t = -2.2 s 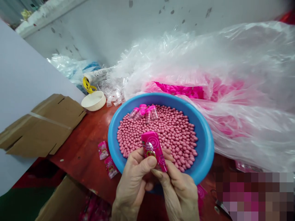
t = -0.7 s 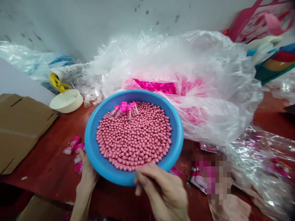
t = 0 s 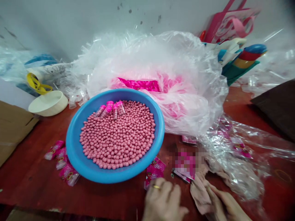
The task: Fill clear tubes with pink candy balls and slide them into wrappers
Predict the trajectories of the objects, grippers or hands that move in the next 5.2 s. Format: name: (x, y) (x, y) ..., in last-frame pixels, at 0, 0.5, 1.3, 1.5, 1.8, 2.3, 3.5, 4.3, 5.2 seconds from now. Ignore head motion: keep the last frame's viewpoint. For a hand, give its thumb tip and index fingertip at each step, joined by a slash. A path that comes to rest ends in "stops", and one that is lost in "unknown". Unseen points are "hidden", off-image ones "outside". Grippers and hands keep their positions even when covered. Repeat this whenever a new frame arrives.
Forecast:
pink printed wrapper: (152, 179) (152, 179) (155, 184) (170, 188) (185, 200) (147, 183) (92, 133) (92, 129) (99, 130)
clear candy tube with pink cap: (120, 108) (120, 108) (120, 108) (120, 108) (120, 108) (120, 108) (112, 146) (111, 149) (111, 151)
beige cloth rag: (197, 187) (201, 188) (207, 190) (207, 190) (207, 190) (207, 190) (207, 190) hidden hidden
left hand: (185, 206)/(182, 192) (178, 190)/(184, 184) (154, 178)/(156, 179) (169, 181)/(168, 187) (188, 196)/(179, 196) (146, 188)/(140, 164) (90, 132)/(83, 129) (95, 134)/(95, 131) (103, 137)/(109, 132)

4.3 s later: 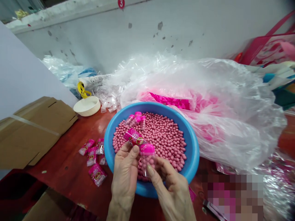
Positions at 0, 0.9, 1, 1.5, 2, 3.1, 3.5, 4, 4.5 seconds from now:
pink printed wrapper: (134, 138) (142, 139) (142, 140) (146, 144) (141, 142) (142, 137) (148, 139) stops
clear candy tube with pink cap: (147, 160) (149, 162) (149, 163) (151, 166) (147, 163) (148, 159) (151, 160) (151, 158) (152, 155)
left hand: (139, 143)/(135, 140) (147, 148)/(149, 143) (148, 148)/(150, 143) (152, 156)/(153, 147) (147, 148)/(152, 144) (143, 146)/(152, 144) (146, 151)/(152, 147) (145, 148)/(150, 147) (142, 146)/(150, 143)
right hand: (149, 168)/(147, 160) (153, 172)/(151, 152) (153, 173)/(153, 152) (157, 175)/(157, 156) (153, 171)/(148, 157) (153, 161)/(146, 155) (158, 162)/(153, 153) (157, 161)/(150, 155) (153, 162)/(150, 152)

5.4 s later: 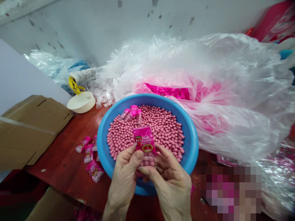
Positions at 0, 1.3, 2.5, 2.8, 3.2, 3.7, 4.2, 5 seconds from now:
pink printed wrapper: (145, 144) (121, 150) (90, 150) stops
clear candy tube with pink cap: (146, 151) (123, 153) (90, 151) stops
left hand: (144, 148)/(146, 155) (111, 149)/(107, 141) (97, 161)/(96, 156) outside outside (163, 190)/(168, 186) (164, 189)/(169, 188) (175, 188)/(172, 186)
right hand: (142, 165)/(152, 143) (147, 166)/(144, 156) unknown

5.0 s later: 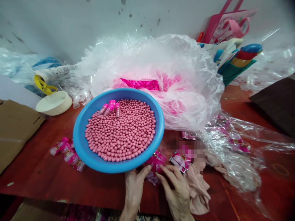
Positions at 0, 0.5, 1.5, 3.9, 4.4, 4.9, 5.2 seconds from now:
pink printed wrapper: (155, 168) (163, 173) (159, 170) (105, 128) (106, 123) (117, 123) (115, 124)
clear candy tube with pink cap: (118, 109) (118, 109) (118, 109) (128, 144) (127, 145) (132, 145) (126, 144)
left hand: (150, 163)/(149, 163) (163, 171)/(162, 170) (159, 159)/(156, 152) (98, 127)/(102, 127) (109, 127)/(110, 126) (109, 129)/(121, 132) (115, 129)/(123, 127)
right hand: (161, 172)/(158, 165) (163, 177)/(165, 181) (168, 170)/(165, 172) (123, 145)/(120, 140) (123, 153)/(121, 136) (129, 147)/(124, 138) (124, 147)/(122, 136)

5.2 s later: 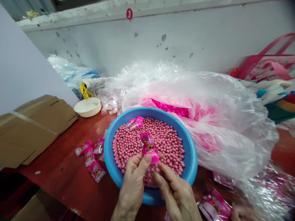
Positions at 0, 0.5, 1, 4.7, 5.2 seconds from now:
pink printed wrapper: (148, 145) (146, 143) (158, 110) (158, 109) (155, 110)
clear candy tube with pink cap: (153, 169) (150, 166) (158, 120) (160, 117) (159, 119)
left hand: (152, 153)/(158, 153) (149, 150)/(153, 150) outside outside (226, 209)/(229, 219)
right hand: (157, 175)/(152, 160) (154, 167)/(155, 146) (153, 117)/(156, 113) (156, 118)/(158, 113) (153, 119)/(154, 114)

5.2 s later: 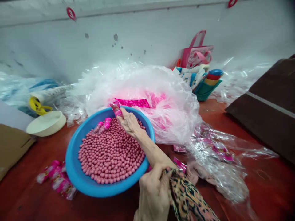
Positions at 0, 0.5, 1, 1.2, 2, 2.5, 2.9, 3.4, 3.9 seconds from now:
pink printed wrapper: (116, 108) (96, 137) (102, 145) (103, 145) (96, 147) stops
clear candy tube with pink cap: (119, 116) (108, 153) (114, 163) (113, 162) (111, 162) (111, 164) (111, 163) (108, 163) (109, 162)
left hand: (166, 169)/(171, 175) (101, 146)/(106, 144) (107, 157)/(110, 159) (106, 156)/(109, 155) (105, 152)/(112, 149) (102, 153)/(113, 149) (109, 153)/(118, 150) (115, 152)/(122, 150) (107, 147)/(118, 144)
right hand: (115, 117)/(117, 113) (105, 152)/(100, 139) (112, 166)/(112, 146) (115, 162)/(112, 147) (115, 167)/(110, 170) (113, 168)/(109, 171) (113, 169)/(107, 160) (113, 170)/(111, 160) (112, 163)/(107, 171)

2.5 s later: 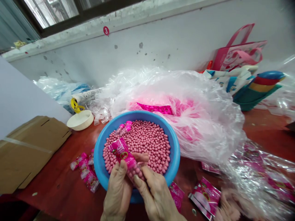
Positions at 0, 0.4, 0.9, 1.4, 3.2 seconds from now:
pink printed wrapper: (121, 151) (123, 152) (122, 152) (123, 151) (128, 111)
clear candy tube with pink cap: (134, 170) (134, 168) (131, 168) (132, 167) (132, 121)
left hand: (127, 157)/(137, 155) (133, 158)/(142, 157) (139, 158)/(146, 158) (131, 152)/(141, 151) unknown
right hand: (136, 175)/(131, 176) (136, 176)/(130, 164) (136, 176)/(132, 165) (136, 170)/(130, 175) (130, 125)/(133, 121)

